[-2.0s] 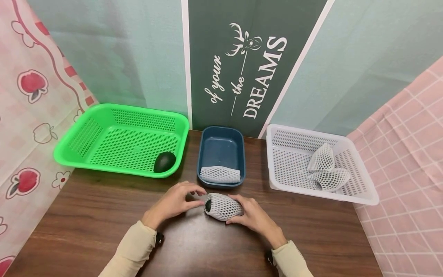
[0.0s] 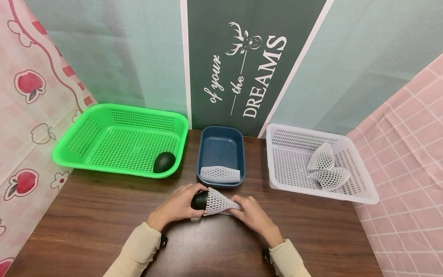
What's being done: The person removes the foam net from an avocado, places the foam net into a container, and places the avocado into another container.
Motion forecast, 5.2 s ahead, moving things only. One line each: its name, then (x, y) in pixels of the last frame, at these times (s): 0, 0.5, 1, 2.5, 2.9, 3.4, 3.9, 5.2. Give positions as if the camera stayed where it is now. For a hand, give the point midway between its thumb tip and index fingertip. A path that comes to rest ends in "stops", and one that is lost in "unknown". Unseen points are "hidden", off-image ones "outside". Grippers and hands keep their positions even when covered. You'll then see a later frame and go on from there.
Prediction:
dark green avocado: (204, 201) (201, 194) (199, 191) (175, 161) (162, 154) (152, 152) (151, 153) (147, 155)
white foam net sleeve: (220, 202) (226, 197) (230, 192) (232, 157) (226, 155) (224, 157) (220, 159) (218, 160)
left hand: (209, 203) (206, 197) (202, 195) (177, 159) (165, 153) (153, 152) (152, 153) (147, 156)
right hand: (232, 211) (239, 203) (243, 197) (250, 162) (245, 158) (243, 161) (238, 161) (238, 164)

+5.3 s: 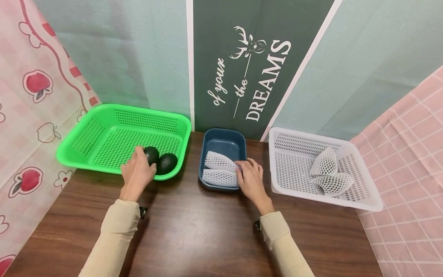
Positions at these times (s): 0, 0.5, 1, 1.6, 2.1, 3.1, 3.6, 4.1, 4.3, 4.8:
left hand: (149, 157) (149, 159) (152, 159) (163, 158) (166, 164) stops
right hand: (240, 167) (240, 165) (242, 167) (245, 168) (251, 166) (277, 163) (308, 166) (329, 168) (332, 170) (343, 172)

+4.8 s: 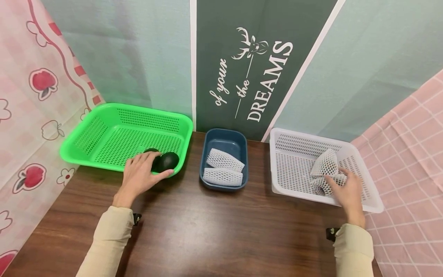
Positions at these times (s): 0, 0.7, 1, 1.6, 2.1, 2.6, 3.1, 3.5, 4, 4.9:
dark green avocado: (335, 183) (335, 185) (335, 184) (332, 185) (330, 185) (330, 186) (330, 186) (331, 184) (337, 181) (347, 176)
white foam net sleeve: (334, 183) (334, 185) (334, 183) (330, 184) (328, 184) (328, 185) (328, 185) (329, 184) (336, 179) (345, 174)
right hand: (343, 173) (350, 176) (346, 178) (338, 180) (338, 185) (339, 183) (338, 185) (340, 184) (346, 178) (355, 173)

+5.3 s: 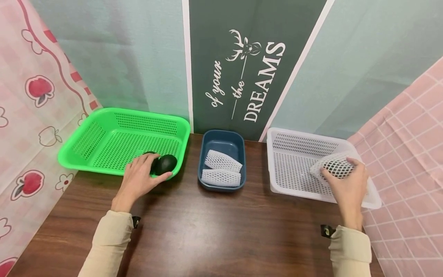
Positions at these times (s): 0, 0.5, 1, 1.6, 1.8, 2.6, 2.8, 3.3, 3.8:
dark green avocado: (336, 168) (317, 168) (298, 170) (267, 180) (256, 186) (230, 210) (230, 211) stops
white foam net sleeve: (334, 167) (315, 165) (296, 167) (265, 179) (254, 184) (229, 208) (229, 209) (231, 208) (234, 210)
left hand: (168, 165) (170, 165) (173, 167) (177, 170) (179, 171) (183, 175) (184, 176) (186, 177) (188, 179)
right hand: (345, 165) (323, 165) (303, 168) (272, 180) (261, 186) (235, 211) (235, 212) (240, 211) (248, 216)

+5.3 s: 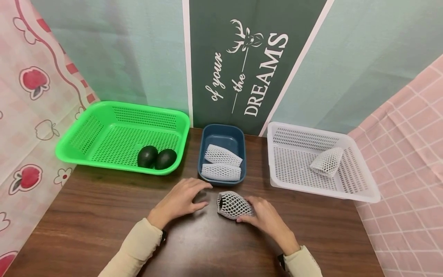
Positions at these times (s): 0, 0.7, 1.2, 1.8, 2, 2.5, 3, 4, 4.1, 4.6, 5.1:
dark green avocado: (232, 205) (229, 206) (228, 206) (225, 206) (224, 206) (223, 207) (220, 207) (215, 205) (213, 205) (210, 198) (204, 186)
white foam net sleeve: (235, 205) (233, 206) (233, 206) (233, 206) (234, 207) (234, 207) (233, 207) (233, 204) (233, 204) (239, 199) (244, 193)
left hand: (213, 197) (221, 205) (223, 205) (227, 208) (228, 210) (229, 211) (229, 211) (223, 207) (222, 207) (217, 201) (209, 189)
right hand: (244, 211) (241, 213) (240, 213) (243, 215) (244, 216) (244, 216) (243, 216) (244, 212) (245, 212) (252, 207) (257, 198)

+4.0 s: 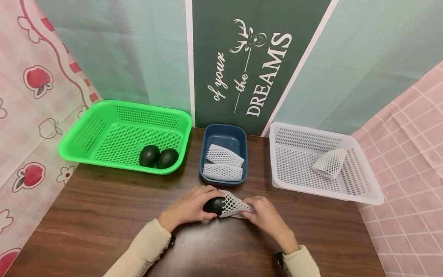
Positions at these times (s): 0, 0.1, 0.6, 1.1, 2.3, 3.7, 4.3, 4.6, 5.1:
dark green avocado: (216, 205) (215, 205) (211, 198) (206, 186) (162, 155) (134, 146) stops
white foam net sleeve: (234, 205) (235, 205) (241, 200) (246, 194) (242, 147) (228, 139) (225, 140) (226, 139) (223, 144)
left hand: (224, 208) (223, 207) (219, 201) (210, 190) (163, 154) (133, 145) (131, 148) stops
right hand: (245, 213) (247, 212) (253, 207) (258, 199) (253, 154) (238, 143) (237, 142) (241, 139) (237, 146)

